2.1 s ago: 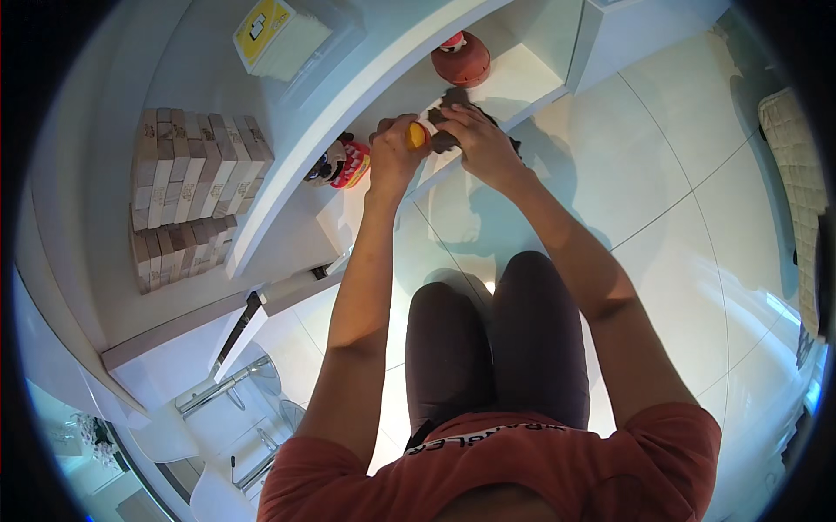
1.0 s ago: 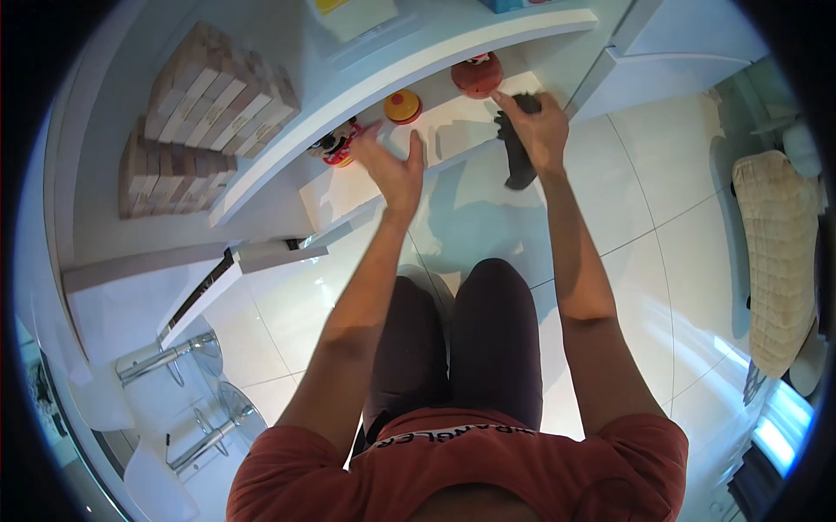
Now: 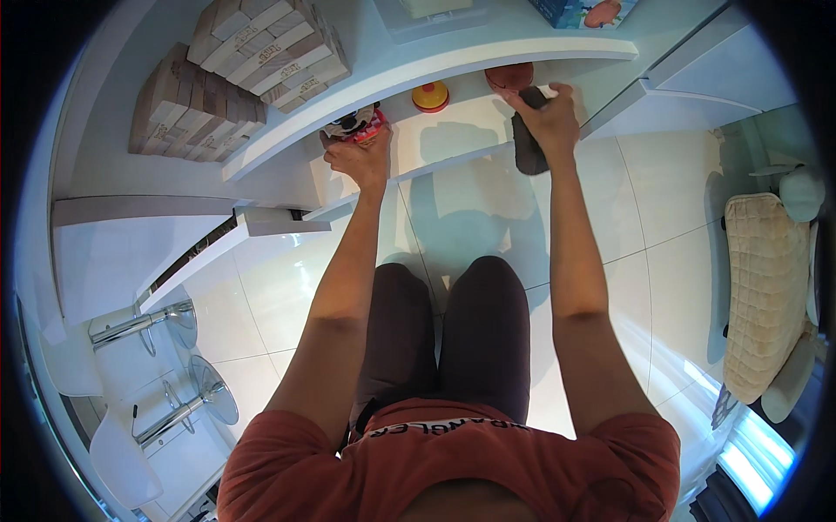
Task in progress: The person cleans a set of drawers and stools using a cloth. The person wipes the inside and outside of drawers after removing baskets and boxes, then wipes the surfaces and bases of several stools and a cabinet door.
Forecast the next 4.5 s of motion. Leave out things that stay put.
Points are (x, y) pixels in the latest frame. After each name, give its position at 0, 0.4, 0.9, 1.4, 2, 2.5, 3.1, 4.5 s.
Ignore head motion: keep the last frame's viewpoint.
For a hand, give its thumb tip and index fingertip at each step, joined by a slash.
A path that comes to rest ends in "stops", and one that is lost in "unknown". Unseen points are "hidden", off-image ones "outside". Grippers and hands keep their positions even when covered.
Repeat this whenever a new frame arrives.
dark brown cleaning cloth: (528, 134) (400, 177) (508, 137) (569, 179) hidden hidden hidden (747, 78)
left hand: (388, 130)/(326, 133) (371, 214)/(323, 200) (340, 287)/(319, 268) (370, 285)/(358, 268) (757, 138)/(790, 126) unknown
right hand: (509, 98)/(556, 88) (384, 197)/(377, 176) (500, 155)/(492, 128) (576, 158)/(576, 142) unknown

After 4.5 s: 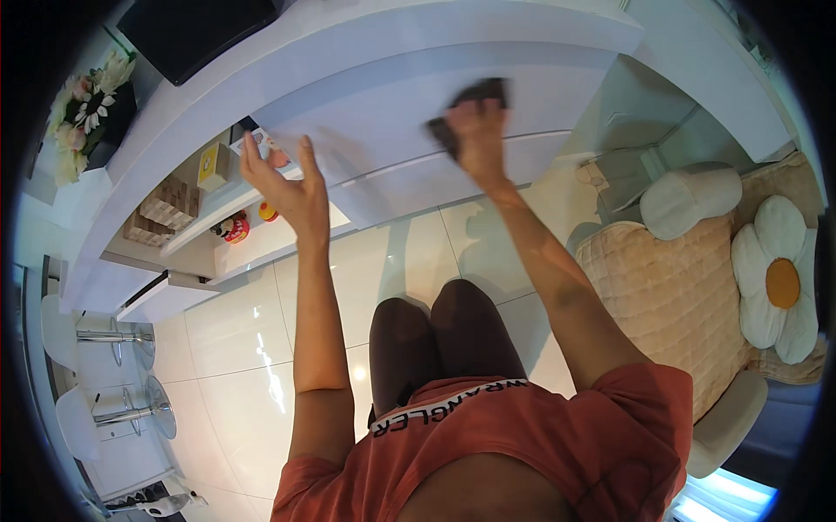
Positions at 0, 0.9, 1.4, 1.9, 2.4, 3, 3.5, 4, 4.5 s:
dark brown cleaning cloth: (468, 111) (607, 151) (629, 257) (630, 310) (662, 292) (653, 137) (643, 108) (576, 199) (578, 204)
large white drawer: (425, 115) (455, 148) (465, 273) (498, 347) (512, 348) (502, 336) stops
black V-shaped TV stand legs: hidden hidden (556, 178) (556, 178) (556, 178) (551, 170) (603, 141) outside outside
left hand: (308, 139)/(251, 135) (358, 214)/(299, 211) (356, 340)/(311, 321) (335, 372)/(305, 350) (206, 343)/(197, 334) (555, 212)/(534, 185) (567, 185)/(557, 173) outside outside
right hand: (460, 128)/(447, 103) (614, 160)/(614, 153) (658, 233)/(657, 214) (670, 269)/(664, 248) (681, 263)/(681, 243) (660, 99)/(657, 60) (626, 68)/(614, 42) (580, 238)/(536, 191) (581, 240)/(542, 196)

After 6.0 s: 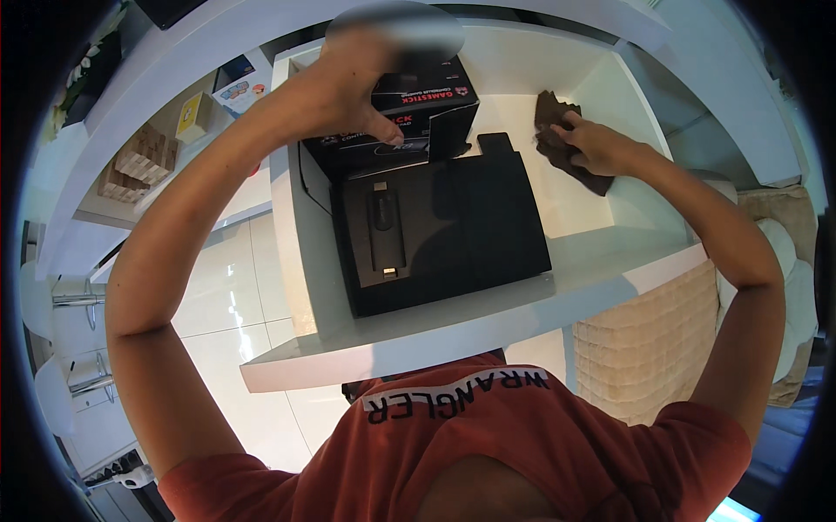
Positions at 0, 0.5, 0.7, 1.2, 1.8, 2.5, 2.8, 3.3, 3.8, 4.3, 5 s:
dark brown cleaning cloth: (564, 141) (517, 117) (522, 120) (360, 140) (550, 125) (596, 222) (477, 201) (579, 169) (589, 236) (637, 298) (594, 252)
black Gamestick box: (398, 111) (397, 108) (394, 106) (371, 58) (417, 92) (425, 98) (396, 90) stops
left hand: (386, 138)/(392, 48) (406, 137)/(418, 55) (393, 127)/(409, 50) (409, 10)/outside (426, 113)/(437, 31) (420, 102)/(440, 48) (467, 129)/(481, 92) (465, 150)/(481, 120) (423, 145)/(433, 131) (158, 265)/(170, 230) (296, 330)/(307, 295)
right hand: (579, 161)/(557, 133) (539, 134)/(506, 122) (542, 130)/(509, 121) (374, 122)/(365, 134) (565, 127)/(534, 117) (612, 220)/(586, 218) (497, 194)/(471, 171) (591, 171)/(556, 164) (616, 238)/(593, 233) (685, 335)/(655, 312) (565, 262)/(579, 243)

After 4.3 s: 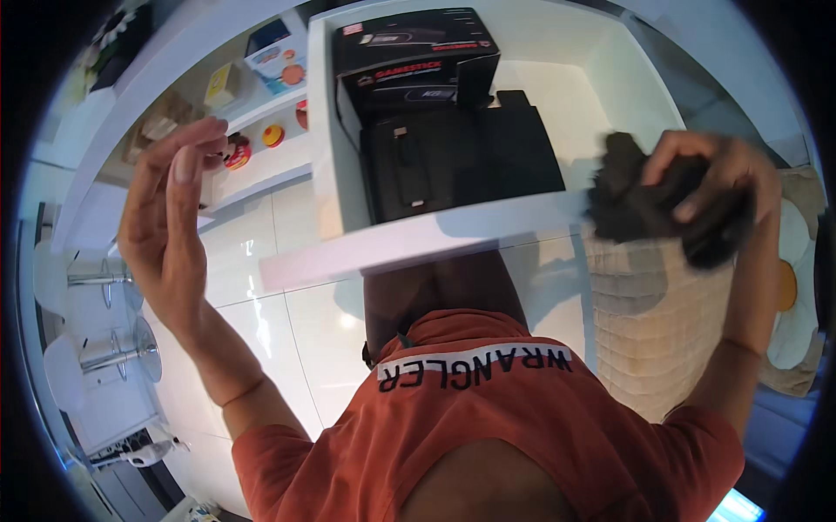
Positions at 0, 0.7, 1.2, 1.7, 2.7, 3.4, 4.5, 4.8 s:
dark brown cleaning cloth: (653, 202) (610, 197) (603, 136) (694, 148) (690, 151) (683, 114) (415, 113) (547, 83)
large white drawer: (470, 231) (470, 231) (470, 231) (470, 231) (470, 231) (544, 159) (462, 64) (456, 56)
black V-shaped TV stand legs: hidden hidden hidden outside (589, 93) (597, 98) hidden hidden
left hand: (199, 152)/(216, 128) (328, 218)/(340, 196) (437, 58)/(421, 49) outside (566, 133)/(566, 111) (584, 84)/(575, 68) (316, 145)/(324, 106) (335, 144)/(357, 92)
right hand: (704, 235)/(672, 215) (582, 208)/(594, 187) (607, 182)/(613, 117) (699, 176)/(706, 134) (694, 169)/(700, 137) (683, 129)/(696, 104) (430, 124)/(400, 114) (524, 103)/(545, 75)

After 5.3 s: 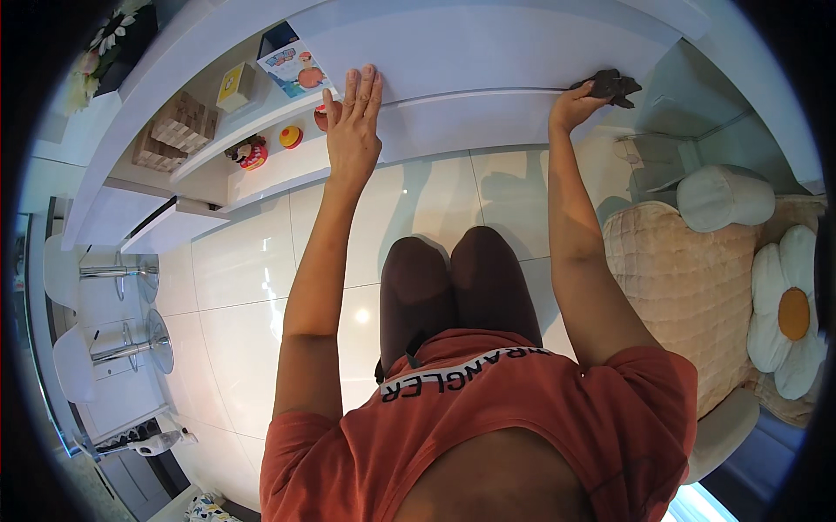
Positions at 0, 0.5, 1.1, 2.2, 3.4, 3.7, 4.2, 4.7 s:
dark brown cleaning cloth: (607, 89) (389, 119) (591, 127) (624, 161) (655, 216) (653, 213) (626, 201) (491, 203)
shallow white drawer: (470, 121) (470, 121) (505, 109) (502, 152) (527, 242) (509, 245) stops
gray basket of cables with a yellow tool: hidden hidden hidden (520, 120) (530, 183) (519, 179) (329, 189) (297, 288)
left hand: (359, 116)/(381, 71) (357, 114)/(357, 110) (357, 115)/(352, 123) (368, 156)/(362, 162) (467, 194)/(466, 175) (451, 187)/(451, 167) (237, 323)/(233, 282) (293, 353)/(286, 342)
right hand: (587, 83)/(614, 90) (398, 131)/(376, 115) (560, 122)/(583, 126) (623, 155)/(631, 146) (654, 226)/(660, 215) (648, 226)/(658, 211) (641, 210)/(643, 188) (498, 216)/(491, 200)

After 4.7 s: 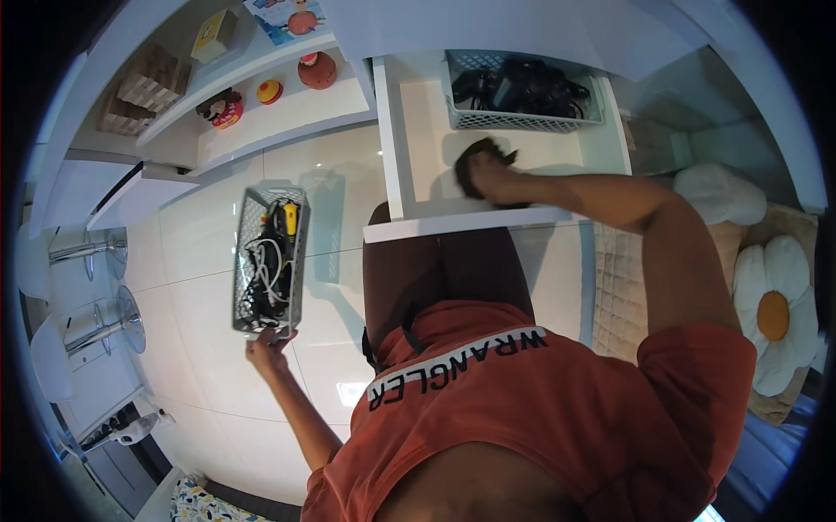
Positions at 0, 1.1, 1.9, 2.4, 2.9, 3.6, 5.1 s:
dark brown cleaning cloth: (481, 170) (377, 113) (386, 218) (625, 200) (627, 200) (611, 198) (442, 130)
gray basket of cables with a yellow tool: (270, 258) (318, 241) stops
gray basket of black controllers: (522, 91) (522, 91) (522, 91) (522, 93) (518, 110) (252, 219) (301, 316)
left hand: (269, 329)/(260, 318) (401, 242)/(304, 222) (390, 231)/(308, 204) (457, 93)/(450, 95) (444, 123)/(440, 124) (207, 344)/(198, 309) (467, 213)/(456, 181)
right hand: (489, 184)/(481, 167) (382, 111)/(381, 106) (417, 240)/(391, 217) (634, 226)/(624, 200) (635, 227)/(629, 201) (618, 226)/(605, 203) (457, 145)/(429, 134)

